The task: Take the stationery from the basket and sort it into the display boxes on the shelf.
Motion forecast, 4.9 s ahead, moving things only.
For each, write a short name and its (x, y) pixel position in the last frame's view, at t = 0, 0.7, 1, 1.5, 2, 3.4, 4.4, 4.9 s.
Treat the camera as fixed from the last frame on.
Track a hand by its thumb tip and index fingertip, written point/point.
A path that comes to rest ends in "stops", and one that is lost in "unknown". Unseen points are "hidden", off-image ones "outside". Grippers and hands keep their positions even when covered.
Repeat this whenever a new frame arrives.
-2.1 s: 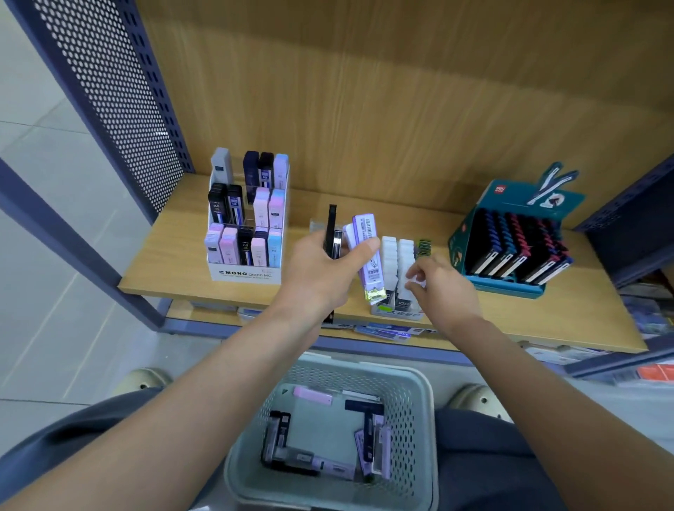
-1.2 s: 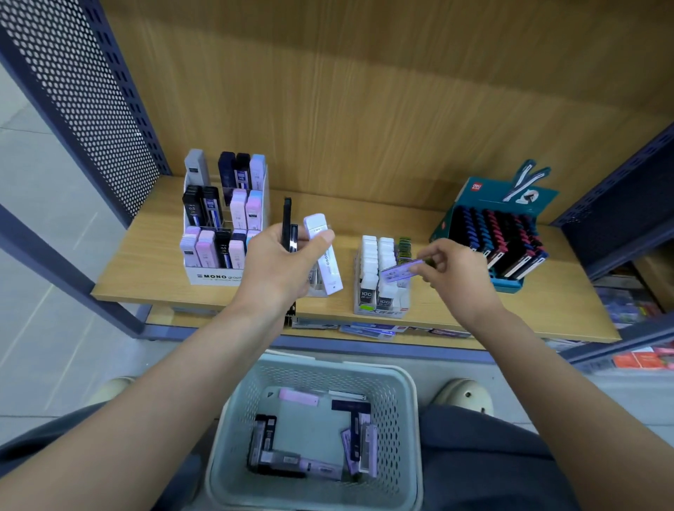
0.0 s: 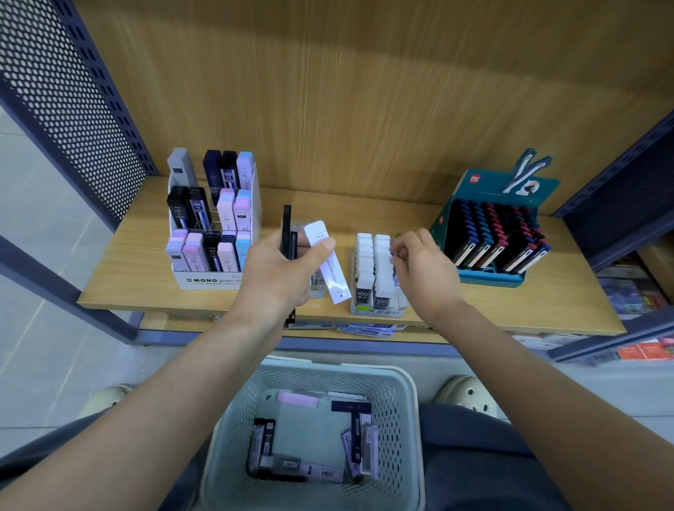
pale lilac lead case: (327, 262) (305, 256) (252, 239) (197, 251) (227, 249) stops
black lead case with blue and white stripes: (293, 245) (237, 239) (177, 252) (74, 274) (73, 275) (112, 262) (191, 212) (192, 213)
long slim black case: (285, 240) (231, 236) (115, 252) (54, 246) (54, 244) (90, 245) (54, 241) (68, 239)
left hand: (330, 236)/(325, 242) (257, 238)/(259, 242) (137, 226)/(126, 233) (67, 216)/(91, 222) (67, 216)/(88, 218) (103, 214)/(115, 214) (37, 204)/(55, 208) (49, 200)/(74, 202)
right hand: (396, 253)/(393, 247) (314, 231)/(315, 232) (266, 225)/(267, 225) (207, 241)/(210, 240) (232, 236)/(233, 231) (116, 284)/(126, 302) (197, 199)/(197, 190) (202, 196)/(198, 187)

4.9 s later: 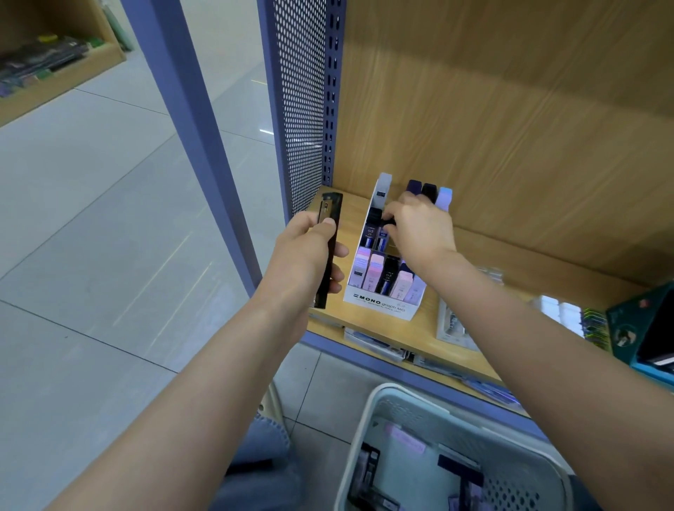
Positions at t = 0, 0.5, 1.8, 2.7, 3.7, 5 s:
black lead case with blue and white stripes: (383, 236) (417, 237) hidden hidden hidden hidden
long slim black case: (326, 251) (410, 292) outside outside hidden hidden
left hand: (325, 215)/(339, 220) (429, 259)/(450, 280) outside outside (650, 367)/outside (382, 476)/(384, 446)
right hand: (396, 222)/(392, 212) (449, 265)/(443, 240) outside outside outside outside/(435, 480)

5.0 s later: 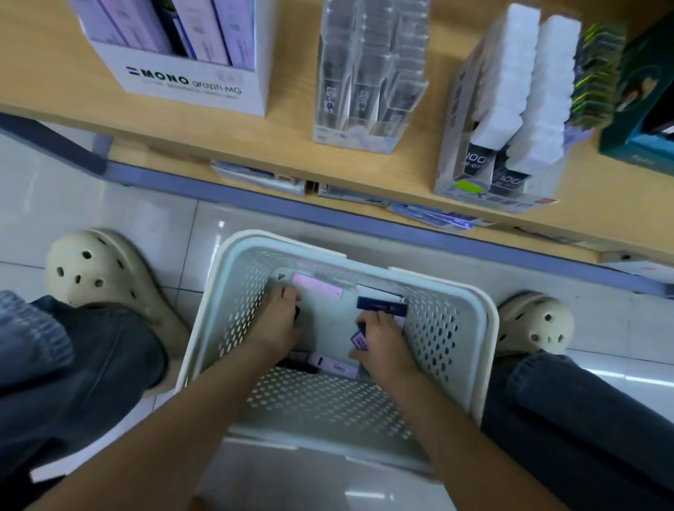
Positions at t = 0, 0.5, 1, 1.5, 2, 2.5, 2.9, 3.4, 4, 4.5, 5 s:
purple lead refill pack: (359, 340) (358, 327) (331, 311) (286, 306) (282, 307) (254, 311) (203, 312) (316, 280) hidden hidden hidden
navy lead case: hidden hidden (329, 339) (293, 336) (287, 335) (270, 343) (245, 350) (358, 350) outside hidden hidden
lilac lead case: (334, 366) (334, 366) (334, 366) (334, 366) (323, 367) (305, 347) (337, 303) (410, 410) (305, 93) outside hidden
clear grey lead case: hidden (348, 361) (348, 361) (348, 361) (350, 361) (353, 360) (357, 360) (431, 485) (467, 156) (385, 60) outside
left hand: (293, 325)/(297, 295) (307, 338)/(300, 324) (321, 295)/(344, 304) (292, 329)/(301, 318) (286, 330)/(294, 321) (270, 336)/(282, 323) (236, 330)/(249, 332) (390, 344)/(378, 302) unknown
right hand: (347, 350)/(356, 317) (369, 332)/(350, 317) (334, 300)/(325, 295) (341, 337)/(339, 322) (335, 370)/(335, 353) (303, 362)/(314, 352) (329, 341)/(334, 325) (373, 451)/(406, 438) (501, 110)/(500, 104) (405, 28)/(396, 11) outside

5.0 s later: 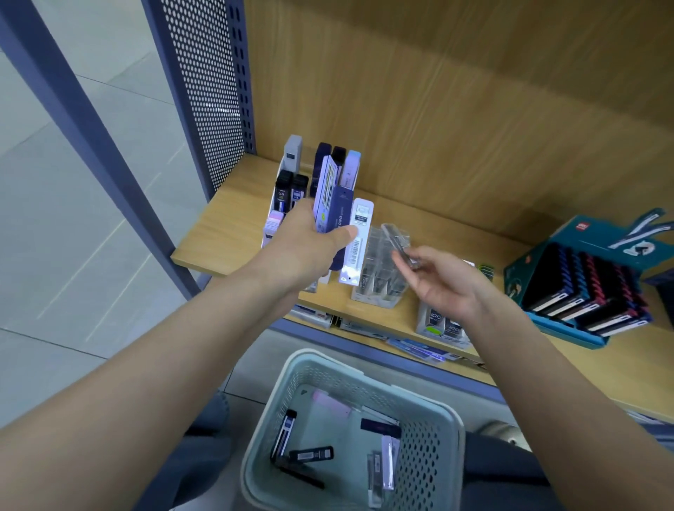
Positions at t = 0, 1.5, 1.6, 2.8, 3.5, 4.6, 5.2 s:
purple lead refill pack: (325, 192) (322, 195) (322, 196) (358, 211) (290, 194) (277, 187) (244, 178)
navy lead case: (339, 223) (335, 225) (336, 226) (365, 242) (299, 219) (296, 216) (300, 232)
lilac lead case: (356, 242) (352, 244) (351, 245) (475, 301) (347, 237) (330, 249) (330, 249)
clear grey lead case: (399, 245) (370, 279) (369, 279) hidden hidden hidden hidden
left hand: (352, 220)/(346, 209) (349, 222)/(343, 213) (349, 223)/(342, 213) (376, 239)/(368, 230) (306, 220)/(303, 201) (283, 198)/(290, 200) (245, 189)/(253, 188)
right hand: (401, 251)/(402, 247) (370, 269)/(368, 263) (372, 267)/(371, 258) (483, 288)/(485, 288) (353, 228)/(352, 222) (301, 190)/(300, 192) (297, 214)/(304, 209)

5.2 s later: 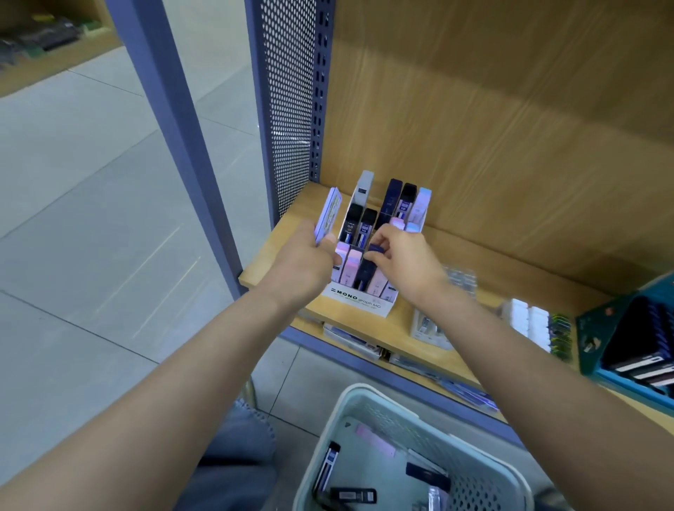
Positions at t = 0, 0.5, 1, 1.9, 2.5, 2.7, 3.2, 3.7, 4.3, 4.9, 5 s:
purple lead refill pack: (327, 215) (323, 219) (353, 251) (568, 339) (551, 377) (548, 375) (546, 377) (548, 380) hidden hidden hidden
clear grey lead case: hidden hidden hidden (447, 286) (500, 317) (498, 316) (499, 318) (498, 322) (522, 355) (505, 329) (485, 323)
left hand: (330, 226)/(332, 224) (325, 229)/(327, 225) (352, 256)/(351, 259) (454, 277)/(466, 286) (510, 308)/(518, 316) (505, 308)/(514, 315) (507, 310)/(516, 317) (499, 321)/(500, 323) (524, 359)/(516, 356) (429, 315)/(448, 295) (428, 317)/(448, 291)
right hand: (366, 248)/(372, 243) (364, 264)/(367, 259) (367, 255)/(354, 233) (588, 317)/(579, 318) (565, 368)/(566, 364) (563, 365)/(564, 359) (562, 364)/(564, 364) (562, 364)/(568, 363) (541, 361)/(544, 361) (517, 321)/(507, 319) (501, 313)/(492, 307)

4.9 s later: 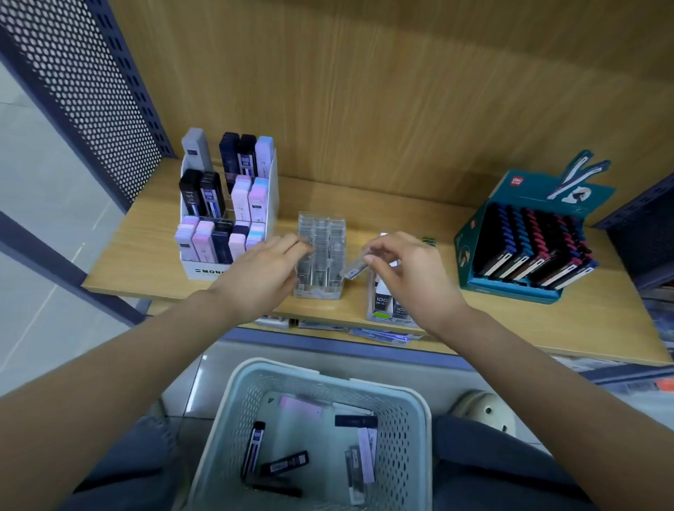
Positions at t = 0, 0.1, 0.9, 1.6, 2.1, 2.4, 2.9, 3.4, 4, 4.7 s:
clear grey lead case: (360, 264) (341, 263) (321, 274) hidden hidden hidden hidden hidden hidden hidden
navy lead case: (356, 420) (356, 420) (356, 420) (356, 420) (356, 420) (346, 437) (339, 434) (308, 431) (251, 424) (195, 422)
white lead case: (353, 409) (353, 409) (353, 409) (353, 409) (353, 409) (344, 429) (337, 426) (328, 430) (269, 419) (221, 412)
clear lead case: (315, 403) (315, 403) (315, 403) (315, 403) (315, 403) (315, 403) (304, 415) (280, 413) (218, 459) hidden
pink lead case: (301, 406) (301, 406) (301, 406) (301, 406) (301, 406) (303, 434) (302, 444) (305, 450) stops
left hand: (295, 270)/(313, 245) (297, 273)/(314, 241) (301, 276)/(311, 242) (290, 410)/(300, 390) (307, 437)/(305, 389) (299, 431)/(299, 406) (290, 432)/(295, 418) (277, 425)/(285, 431) (258, 435)/(257, 423) (217, 415)/(226, 404)
right hand: (368, 253)/(361, 253) (353, 249)/(347, 246) (317, 266)/(319, 259) (336, 388)/(329, 383) (345, 435)/(354, 396) (342, 463)/(353, 437) (336, 434)/(345, 413) (347, 435)/(337, 413) (254, 424)/(249, 419) (291, 423)/(283, 417)

